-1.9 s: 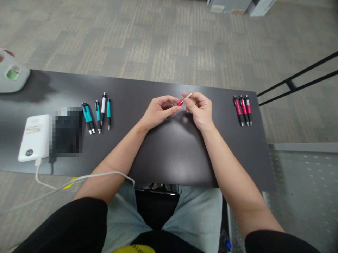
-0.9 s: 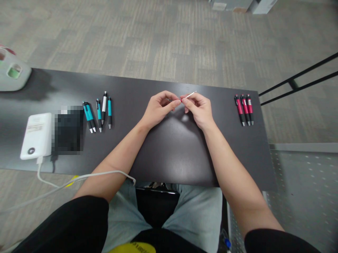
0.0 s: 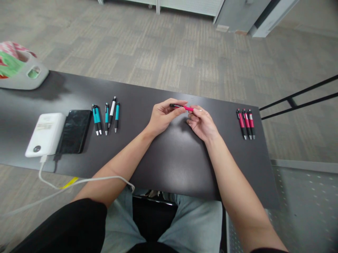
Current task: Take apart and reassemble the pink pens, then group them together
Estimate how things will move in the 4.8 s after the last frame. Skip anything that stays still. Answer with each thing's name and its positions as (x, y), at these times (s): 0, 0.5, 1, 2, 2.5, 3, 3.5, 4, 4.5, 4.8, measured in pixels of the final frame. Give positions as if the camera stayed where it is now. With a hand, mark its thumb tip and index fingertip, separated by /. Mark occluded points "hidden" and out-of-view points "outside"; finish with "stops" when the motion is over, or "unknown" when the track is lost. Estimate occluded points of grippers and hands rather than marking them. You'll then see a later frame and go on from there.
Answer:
pink pen barrel: (183, 108) (183, 111) (189, 119) (185, 110) (185, 109) (172, 99) (173, 105) (172, 106) (175, 110) (175, 111)
white ink refill: hidden hidden hidden hidden (192, 97) (177, 85) (184, 95) (184, 99) (188, 106) (188, 107)
left hand: (190, 112)/(186, 104) (194, 121)/(192, 108) (194, 125)/(198, 115) (191, 114)/(187, 107) (188, 114)/(186, 110) (176, 102)/(175, 94) (178, 107)/(179, 105) (180, 104)/(181, 105) (181, 111)/(183, 109) (181, 111)/(184, 110)
right hand: (189, 107)/(189, 110) (182, 121)/(184, 118) (183, 119)/(186, 113) (188, 114)/(195, 107) (185, 113)/(191, 104) (180, 117)/(178, 107) (183, 114)/(180, 114) (184, 114)/(183, 113) (199, 102)/(201, 101) (194, 105)/(198, 104)

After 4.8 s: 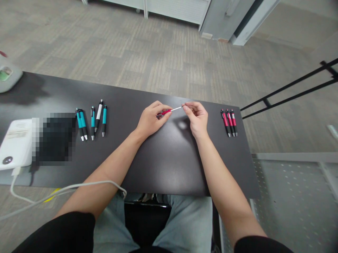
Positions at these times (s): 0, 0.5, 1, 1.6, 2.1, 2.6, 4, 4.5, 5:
pink pen barrel: (165, 112) (158, 102) (155, 103) (163, 112) (163, 112) (164, 112) (164, 112) (168, 111) (166, 108)
white ink refill: (176, 108) (165, 93) (163, 93) (175, 107) (174, 108) hidden hidden hidden hidden
black pen grip section: (165, 112) (165, 112) (169, 113) (190, 101) (184, 103) (175, 110) (175, 112) (174, 111) (176, 107)
small metal pen spring: (183, 106) (167, 89) (165, 90) (179, 105) hidden hidden hidden hidden hidden
left hand: (170, 113)/(173, 111) (162, 102)/(163, 99) (159, 101)/(161, 100) (169, 112)/(171, 110) (170, 113)/(171, 111) (171, 114)/(169, 114) (170, 114)/(169, 113) (168, 111)/(170, 112) (167, 106)/(167, 107)
right hand: (182, 106)/(186, 105) (168, 117)/(170, 110) (165, 116)/(168, 109) (189, 100)/(195, 99) (182, 101)/(189, 102) (172, 109)/(180, 112) (173, 106)/(179, 116) (172, 110)/(176, 115) (174, 109)/(180, 116)

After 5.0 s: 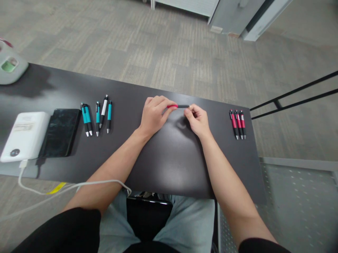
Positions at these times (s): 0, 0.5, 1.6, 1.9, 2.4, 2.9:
pink pen barrel: (172, 106) (155, 98) (168, 109) (169, 109) (170, 110) (174, 111)
black pen grip section: (183, 106) (166, 93) (180, 110) (180, 110) (182, 111) (183, 111)
left hand: (174, 105)/(173, 106) (159, 98)/(160, 97) (173, 110)/(173, 111) stops
right hand: (181, 108)/(186, 115) (168, 105)/(170, 108) (183, 107)/(185, 117) (184, 107)/(186, 116) (185, 107)/(188, 115) (187, 107)/(189, 115)

